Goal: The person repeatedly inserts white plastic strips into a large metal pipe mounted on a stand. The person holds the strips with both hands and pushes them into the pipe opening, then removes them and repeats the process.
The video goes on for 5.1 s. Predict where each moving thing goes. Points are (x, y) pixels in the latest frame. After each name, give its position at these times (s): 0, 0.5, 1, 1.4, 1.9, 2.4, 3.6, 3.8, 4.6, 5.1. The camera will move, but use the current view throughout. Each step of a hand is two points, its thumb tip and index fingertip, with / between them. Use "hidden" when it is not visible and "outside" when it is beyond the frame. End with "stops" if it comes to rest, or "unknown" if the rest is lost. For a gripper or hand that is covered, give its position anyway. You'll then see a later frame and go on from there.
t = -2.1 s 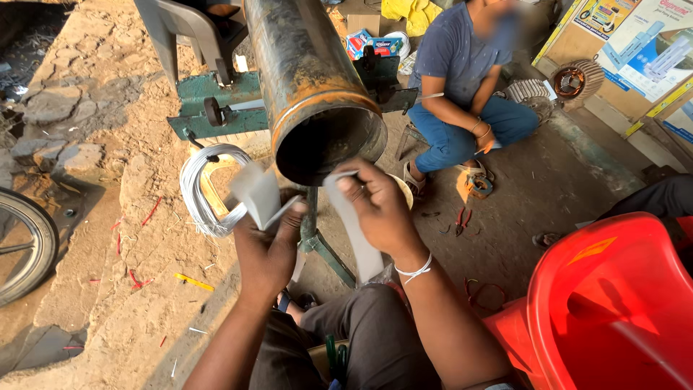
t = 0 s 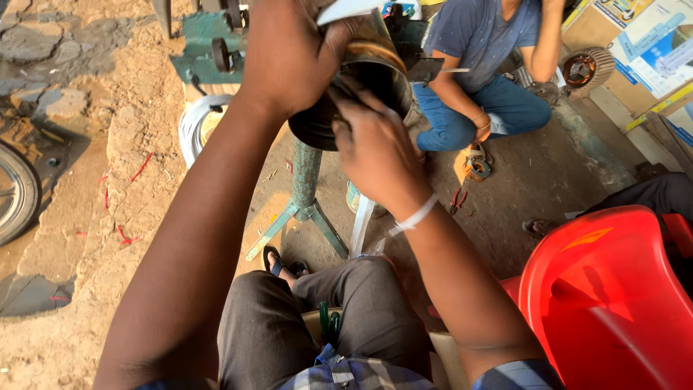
large metal pipe: (352, 65) (356, 54) (349, 36) (353, 46) (370, 51) (370, 50) (335, 38) stops
bunch of white plastic strips: (344, 11) (370, 21) (363, 20) (367, 21) (364, 17) (364, 16) (284, 224) (288, 206) (301, 224) (293, 227)
white plastic strip: hidden hidden hidden hidden hidden hidden hidden (316, 240) (378, 257) (356, 228)
left hand: (355, 32)/outside (363, 42)/(361, 27) (362, 35)/(362, 23) (361, 39)/(361, 26) (365, 26)/(370, 27) (359, 28)/(363, 22) (293, 205)/(290, 192) (309, 201)/(306, 194) (318, 235)/(318, 229) (317, 235)/(311, 216)
right hand: (341, 121)/(333, 82) (331, 97)/(335, 85) (339, 113)/(350, 102) (332, 100)/(345, 93) (335, 85)/(339, 67) (333, 81)/(335, 74) (335, 183)/(342, 147) (318, 218)/(313, 196) (354, 239)/(341, 226) (362, 248)/(361, 234)

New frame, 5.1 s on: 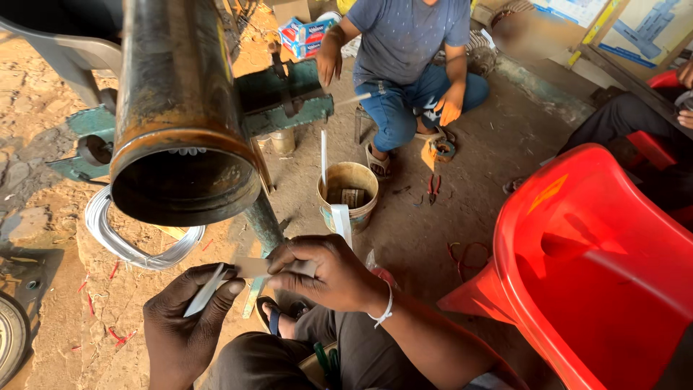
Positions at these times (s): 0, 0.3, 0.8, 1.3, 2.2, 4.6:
large metal pipe: (179, 97) (179, 97) (179, 97) (110, 72) (170, 116) (186, 104)
bunch of white plastic strips: (208, 289) (188, 281) (47, 230) (197, 91) (193, 96) (105, 110)
white plastic strip: (271, 268) (257, 275) (263, 228) hidden hidden hidden
left hand: (236, 287)/(228, 271) (222, 282)/(220, 271) (89, 218)/(79, 195) (208, 104)/(201, 78) (207, 109)/(187, 81) (126, 113)/(112, 107)
right hand: (273, 288)/(273, 273) (278, 303)/(257, 288) (282, 249)/(259, 226) (235, 145)/(222, 134) (236, 148)/(221, 130) (197, 150)/(189, 128)

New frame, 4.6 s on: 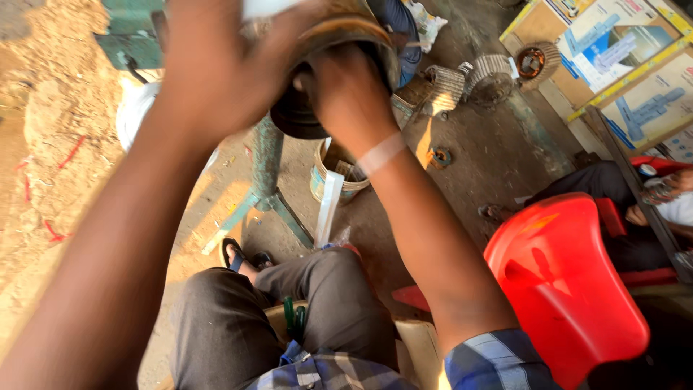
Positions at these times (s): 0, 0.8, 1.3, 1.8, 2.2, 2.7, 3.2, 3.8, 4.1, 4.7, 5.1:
large metal pipe: (330, 32) (285, 38) (285, 38) (285, 38) (285, 38) (285, 38) (285, 38) (288, 22) (317, 46) (317, 50) (307, 47)
bunch of white plastic strips: (269, 7) (292, 205) (303, 216) (305, 223) (293, 216) (265, 195) (253, 195) outside (352, 36) (362, 22) (356, 21)
white plastic strip: hidden (324, 199) (351, 246) (345, 223) (329, 226) (326, 222) (323, 231) (418, 81) (361, 181) hidden hidden
left hand: (296, 21)/(268, 6) (318, 226)/(320, 220) (321, 224)/(319, 215) (313, 237)/(315, 209) (328, 238)/(324, 215) (298, 208)/(298, 203) (286, 209)/(289, 210) (238, 2)/(238, 18) (333, 53)/(349, 24) (345, 42)/(362, 1) (344, 39)/(357, 4)
right hand: (301, 83)/(306, 57) (335, 204)/(329, 196) (327, 229)/(331, 218) (343, 217)/(346, 207) (332, 240)/(338, 225) (334, 253)/(318, 233) (341, 267)/(319, 246) (415, 87)/(406, 55) (392, 214)/(362, 182) (335, 131)/(317, 97) (321, 110)/(309, 101)

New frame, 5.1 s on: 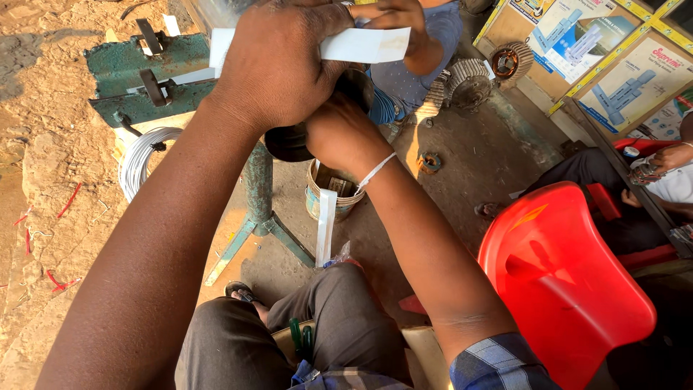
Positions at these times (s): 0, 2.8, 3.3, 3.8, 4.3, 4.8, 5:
large metal pipe: (303, 70) hidden hidden hidden (265, 54) (289, 57) (291, 72)
bunch of white plastic strips: (346, 46) hidden hidden hidden (227, 103) (199, 162) (226, 230)
right hand: (316, 125)/(304, 118) (300, 93)/(302, 94) unknown

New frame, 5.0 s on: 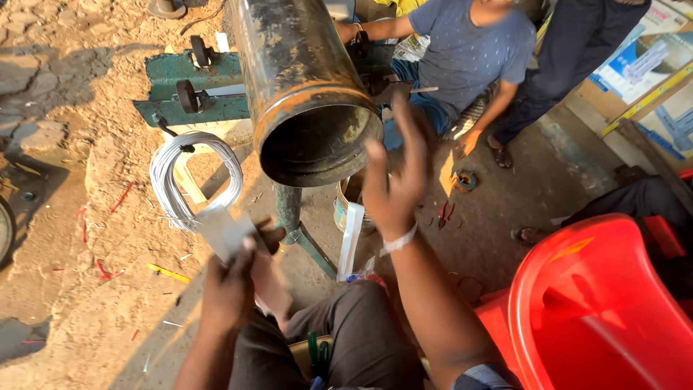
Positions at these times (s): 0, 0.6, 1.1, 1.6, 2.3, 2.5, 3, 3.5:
large metal pipe: (303, 76) (303, 76) (303, 76) (303, 76) (303, 76) (303, 76) (297, 56) (314, 67)
bunch of white plastic strips: (233, 238) (272, 269) (300, 249) (316, 249) (280, 229) (257, 200) (335, 81) (341, 71)
white plastic strip: hidden (342, 269) (338, 257) (365, 248) (339, 241) (328, 225) hidden hidden
left hand: (249, 237)/(263, 223) (312, 274)/(309, 266) (304, 256)/(315, 238) (321, 251)/(336, 229) (316, 241)/(316, 223) (279, 205)/(280, 183) (335, 95)/(334, 75) (335, 91)/(335, 71)
right hand: (373, 147)/(385, 119) (344, 254)/(342, 260) (342, 254)/(349, 250) (356, 262)/(355, 239) (348, 274)/(342, 257) (340, 264)/(322, 241) (311, 141)/(305, 128) (303, 125)/(309, 114)

